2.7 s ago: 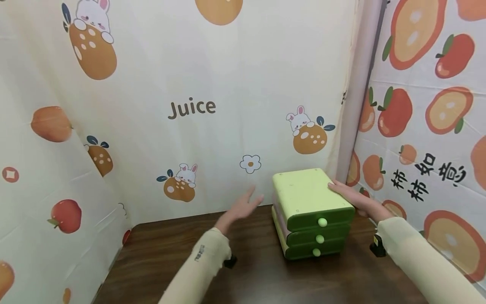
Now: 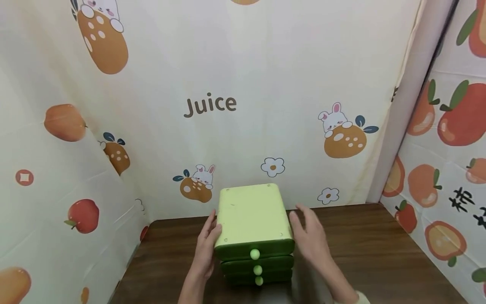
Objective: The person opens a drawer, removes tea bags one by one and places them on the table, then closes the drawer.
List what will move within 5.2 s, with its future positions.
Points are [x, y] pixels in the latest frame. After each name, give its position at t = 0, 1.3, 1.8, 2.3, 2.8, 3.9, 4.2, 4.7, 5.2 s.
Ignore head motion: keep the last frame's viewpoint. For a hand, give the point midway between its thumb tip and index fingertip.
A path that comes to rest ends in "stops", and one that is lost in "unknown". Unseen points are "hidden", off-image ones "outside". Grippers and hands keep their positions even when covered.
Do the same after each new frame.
dark green drawer with round knob: [254, 251] [254, 255] [255, 269] [256, 278] stops
black and red tea bag: hidden hidden hidden [263, 253] [263, 253] hidden hidden [261, 253] [293, 242]

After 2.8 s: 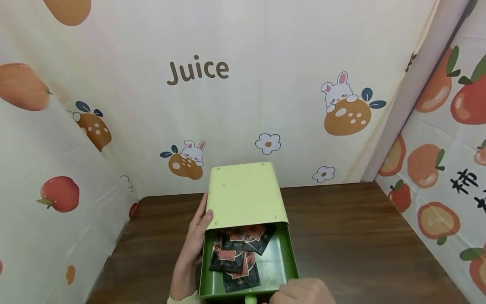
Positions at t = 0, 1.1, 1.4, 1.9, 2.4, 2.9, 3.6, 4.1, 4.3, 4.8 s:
black and red tea bag: [257, 237] hidden hidden [255, 240] [290, 232] [320, 221] [296, 217] [298, 213] stops

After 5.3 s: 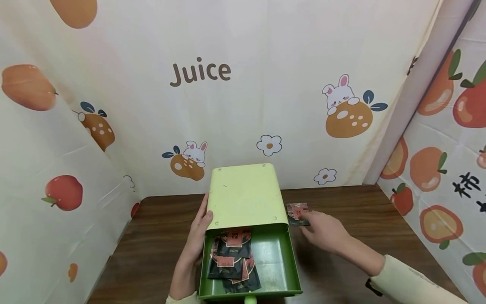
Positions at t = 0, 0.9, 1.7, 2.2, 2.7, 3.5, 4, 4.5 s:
black and red tea bag: [235, 241] [235, 241] [226, 240] [227, 241] [241, 252] [300, 211] [326, 200] [332, 210]
right hand: [302, 225] [262, 275] [230, 244] [228, 242] [238, 252] [303, 218] [328, 204] [332, 210]

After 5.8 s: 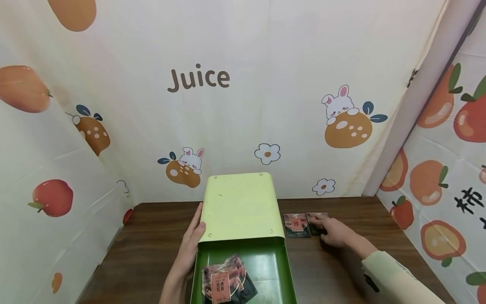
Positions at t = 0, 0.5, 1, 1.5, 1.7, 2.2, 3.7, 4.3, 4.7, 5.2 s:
black and red tea bag: [220, 286] [220, 286] [220, 286] [220, 286] [220, 286] [219, 287] [220, 278] [261, 276] [268, 268] [320, 232]
right hand: [318, 229] [317, 229] [318, 221] [296, 215] [283, 216] [218, 289] [220, 278] [259, 279] [272, 271] [320, 234]

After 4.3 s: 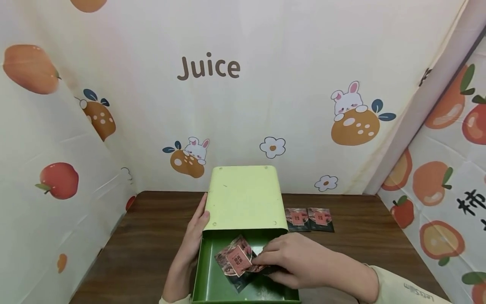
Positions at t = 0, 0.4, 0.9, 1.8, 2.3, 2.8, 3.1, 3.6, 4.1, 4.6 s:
black and red tea bag: [266, 267] [275, 259] [324, 226] [351, 211] [344, 215] [343, 217] [344, 217] [343, 217] [348, 218] [348, 218]
right hand: [262, 270] [276, 263] [324, 229] [354, 211] [347, 216] [347, 225] [347, 226] [347, 227] [322, 232] [272, 265]

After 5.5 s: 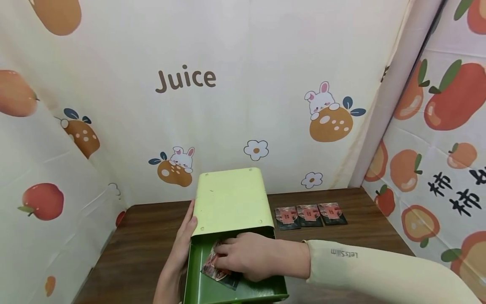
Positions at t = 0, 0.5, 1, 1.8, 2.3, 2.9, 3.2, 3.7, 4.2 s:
black and red tea bag: [222, 267] [214, 266] [220, 275] [285, 248] [333, 211] [357, 206] [354, 206] [351, 209] [350, 208]
right hand: [229, 269] [213, 268] [225, 274] [289, 248] [333, 214] [365, 211] [361, 210] [357, 212] [355, 215]

